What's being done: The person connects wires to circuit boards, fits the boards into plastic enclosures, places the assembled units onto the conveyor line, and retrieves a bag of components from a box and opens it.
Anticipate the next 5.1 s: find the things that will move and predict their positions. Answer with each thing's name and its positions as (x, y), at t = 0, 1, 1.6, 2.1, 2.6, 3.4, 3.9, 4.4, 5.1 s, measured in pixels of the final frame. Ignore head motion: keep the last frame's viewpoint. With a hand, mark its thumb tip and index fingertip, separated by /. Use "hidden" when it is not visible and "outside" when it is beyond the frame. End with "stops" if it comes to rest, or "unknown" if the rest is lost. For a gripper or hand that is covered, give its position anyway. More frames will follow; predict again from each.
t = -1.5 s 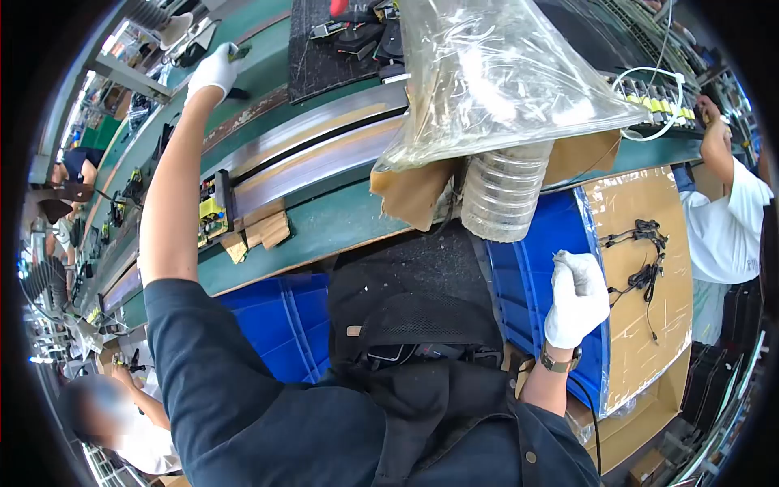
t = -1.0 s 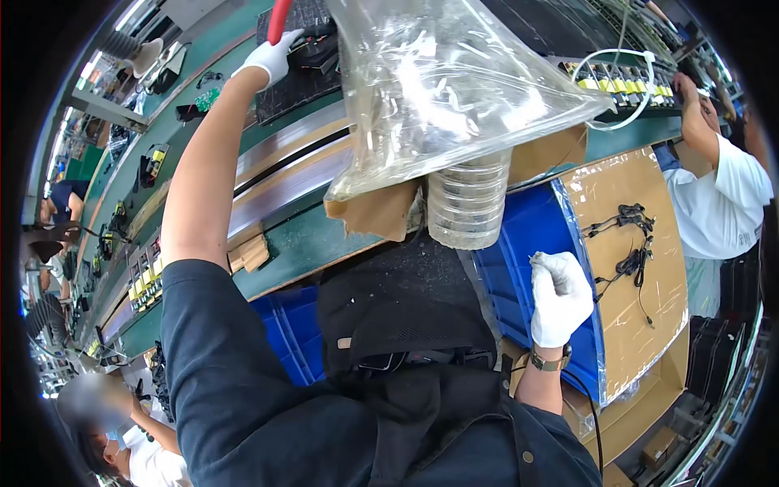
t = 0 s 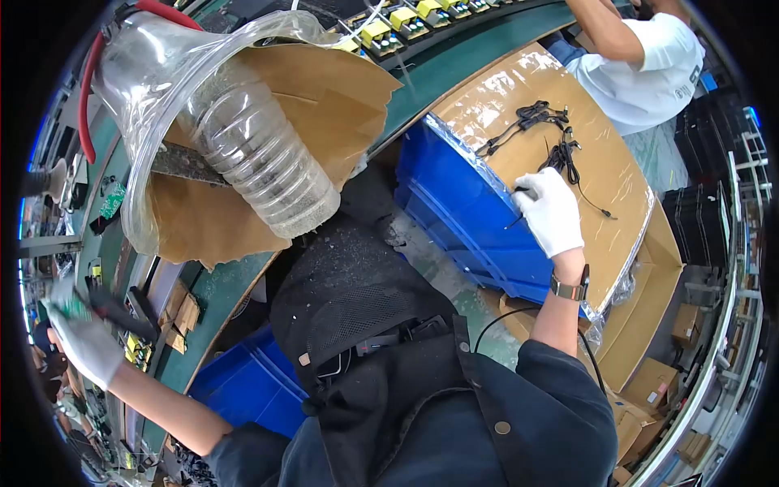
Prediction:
green circuit board with black case: (83, 309) (317, 331) (328, 326) (330, 327) (332, 327) (329, 331) (330, 293) (341, 266) (338, 263)
bundled black cable: (555, 163) (354, 282) (331, 304) (333, 305) (337, 299) (340, 290) (328, 253) (351, 225) (352, 237)
thin silver solder wire: hidden (374, 262) (342, 281) (343, 282) (347, 276) (356, 262) (380, 221) (334, 238) (326, 230)
left hand: (65, 303)/(56, 283) (275, 307)/(325, 272) (283, 300)/(325, 300) (284, 302)/(326, 295) (286, 312)/(330, 272) (299, 324)/(334, 278) (309, 278)/(333, 255) (325, 247)/(335, 239) (328, 240)/(329, 232)
right hand: (527, 192)/(527, 179) (366, 294)/(360, 277) (337, 316)/(332, 296) (340, 314)/(334, 297) (341, 308)/(336, 292) (350, 297)/(337, 281) (390, 253)/(376, 233) (356, 237)/(346, 230) (345, 229)/(334, 221)

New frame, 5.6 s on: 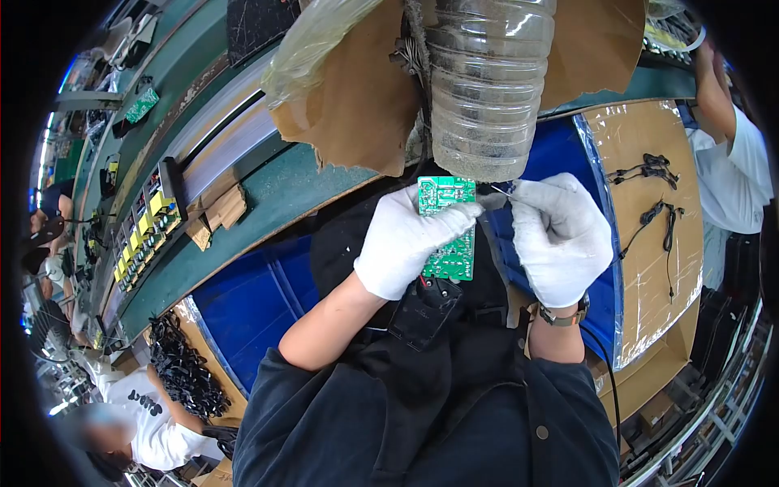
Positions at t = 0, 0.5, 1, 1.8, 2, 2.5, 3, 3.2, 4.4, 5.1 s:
green circuit board with black case: (447, 228) (448, 225) (449, 227) (439, 246) (409, 278) (87, 274) (97, 69) (128, 140) stops
green circuit board with black case: hidden hidden hidden hidden hidden hidden hidden hidden (154, 134) (442, 285)
bundled black cable: (493, 189) (493, 201) (492, 199) (490, 195) (490, 220) (197, 126) hidden hidden hidden hidden
bundled black cable: (651, 214) (651, 214) (651, 214) (651, 214) (651, 214) (651, 214) (651, 214) (651, 214) (654, 220) (530, 266)
thin silver solder wire: (499, 190) (490, 186) (501, 184) (517, 180) (539, 182) hidden hidden hidden hidden hidden
left hand: (476, 206)/(474, 195) (477, 209)/(471, 193) (479, 208)/(475, 190) (471, 230)/(471, 195) (450, 265)/(458, 212) unknown

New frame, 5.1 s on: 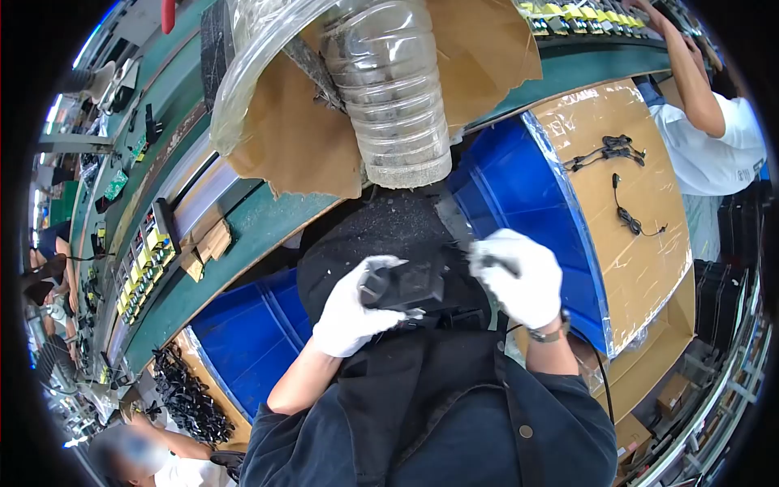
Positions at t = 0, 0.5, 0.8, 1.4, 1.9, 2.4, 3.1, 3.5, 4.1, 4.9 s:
green circuit board with black case: (404, 290) (408, 302) (427, 301) (374, 292) (384, 295) (388, 292) (392, 296) (395, 295) (396, 258) (396, 230)
bundled black cable: (487, 261) (435, 269) (453, 265) (438, 267) (414, 271) (418, 276) (421, 273) (424, 270) (428, 218) (435, 194)
thin silver solder wire: hidden (439, 238) hidden hidden hidden hidden hidden hidden hidden (425, 197)
left hand: (404, 321)/(396, 262) (420, 330)/(409, 282) (396, 329)/(400, 291) (349, 271)/(398, 256) (351, 256)/(414, 259) (355, 260)/(412, 251) (361, 269)/(417, 257) (366, 269)/(421, 255) (404, 249)/(420, 218) (411, 215)/(411, 201)
right hand: (486, 268)/(478, 256) (432, 273)/(428, 263) (442, 271)/(444, 262) (443, 282)/(445, 256) (425, 289)/(414, 260) (425, 292)/(414, 263) (426, 286)/(424, 262) (438, 276)/(428, 256) (472, 231)/(464, 203) (450, 206)/(446, 195)

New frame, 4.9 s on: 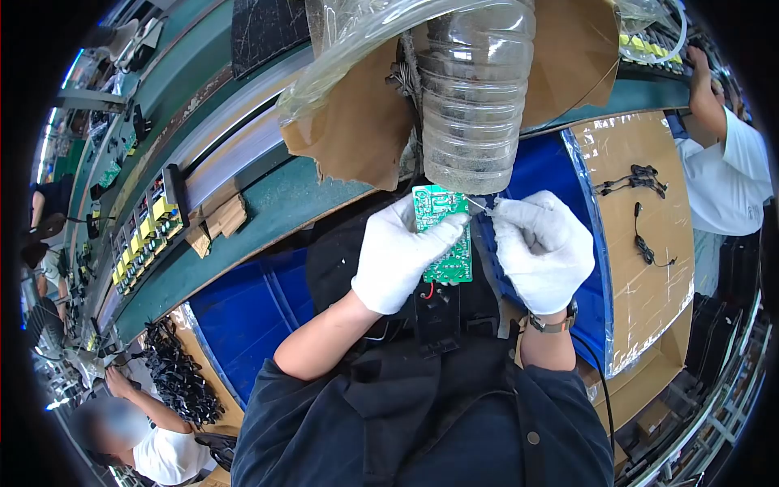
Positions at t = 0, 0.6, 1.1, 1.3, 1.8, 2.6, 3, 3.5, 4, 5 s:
green circuit board with black case: (443, 234) (444, 234) (441, 240) (442, 239) (443, 241) (78, 263) (155, 64) (154, 97) stops
bundled black cable: (486, 202) (478, 212) (482, 204) (479, 212) (338, 154) (174, 115) (130, 46) (127, 124) stops
bundled black cable: (644, 248) (644, 248) (644, 248) (644, 248) (644, 248) (644, 248) (644, 248) (644, 248) (644, 248) (657, 263)
left hand: (460, 219)/(458, 204) (462, 221)/(457, 203) (460, 228)/(453, 205) (462, 230)/(451, 200) (462, 233)/(446, 194) (46, 249)/(65, 157) (156, 64)/(150, 57) (332, 13)/(316, 19) (302, 25)/(305, 5) (234, 14)/(230, 13)
right hand: (501, 217)/(502, 207) (492, 208)/(494, 202) (499, 212)/(502, 204) (497, 210)/(498, 202) (489, 209)/(489, 200) (561, 203)/(563, 194) (567, 204)/(569, 196) (564, 203)/(566, 194) (616, 213)/(616, 201) (692, 267)/(698, 256)

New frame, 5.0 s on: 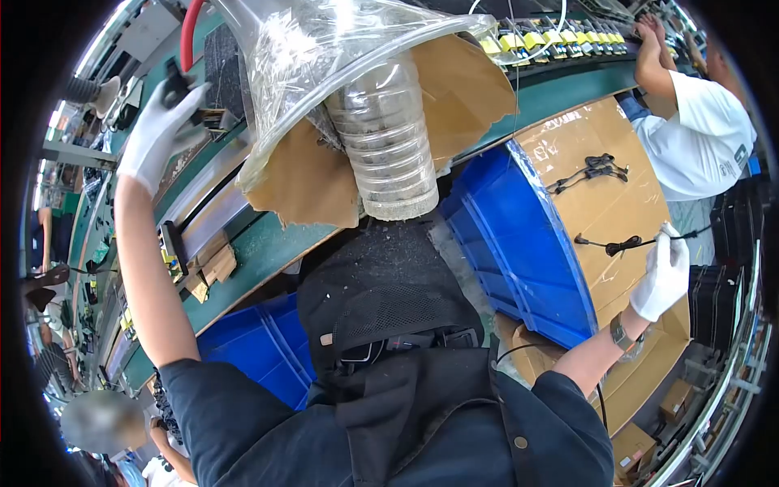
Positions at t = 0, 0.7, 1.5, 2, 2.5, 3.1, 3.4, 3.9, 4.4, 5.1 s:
green circuit board with black case: (192, 103) (304, 301) (365, 321) (371, 319) (375, 318) (379, 320) (379, 317) (392, 294) (395, 258) (397, 254)
bundled black cable: (624, 245) (429, 282) (418, 290) (418, 295) (414, 302) (420, 297) (419, 283) (428, 256) (437, 243) (436, 240)
left hand: (204, 91)/(201, 87) (300, 356)/(254, 275) (342, 285)/(404, 279) (347, 282)/(409, 278) (348, 285)/(402, 284) (356, 285)/(410, 276) (357, 296)/(405, 273) (408, 289)/(413, 245) (411, 244)/(406, 230) (414, 239)/(408, 228)
right hand: (659, 238)/(663, 226) (429, 293)/(424, 280) (414, 299)/(416, 286) (412, 303)/(411, 287) (411, 311)/(408, 299) (417, 301)/(418, 290) (423, 289)/(419, 276) (450, 256)/(442, 243) (447, 249)/(445, 238) (440, 228)/(435, 221)

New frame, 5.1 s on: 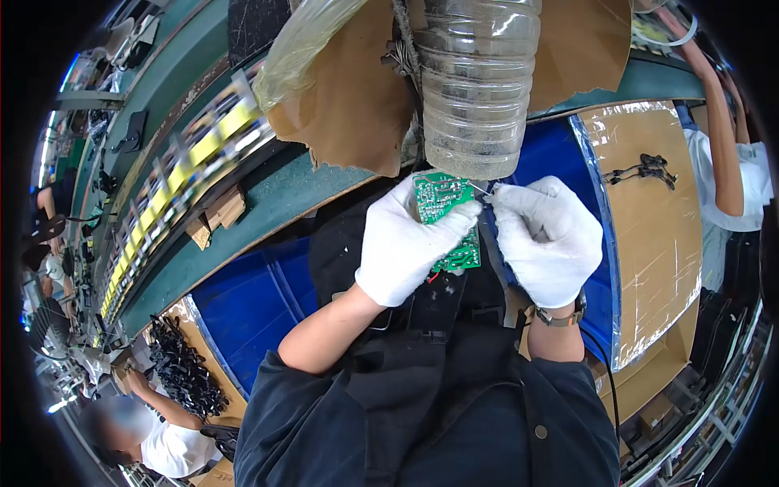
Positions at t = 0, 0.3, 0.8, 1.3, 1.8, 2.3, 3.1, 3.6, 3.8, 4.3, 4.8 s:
green circuit board with black case: (448, 222) (448, 222) (446, 227) (446, 225) (447, 222) (444, 232) (447, 231) (441, 230) (444, 225) (446, 223) (419, 256)
bundled black cable: (487, 209) (485, 206) (492, 210) (491, 207) (490, 204) (491, 213) (485, 211) (487, 211) (487, 207) (485, 208) (466, 209)
thin silver solder wire: (480, 189) (478, 185) (488, 188) (485, 186) (491, 185) (489, 186) (479, 186) (492, 190) (484, 189) (479, 186) (517, 182)
right hand: (505, 201)/(505, 192) (499, 198)/(498, 188) (510, 202)/(511, 194) (510, 195)/(511, 188) (511, 194)/(512, 186) (507, 197)/(510, 187) (497, 196)/(496, 188) (508, 195)/(514, 187) (501, 198)/(505, 190) (495, 195)/(497, 185) (529, 192)/(533, 188)

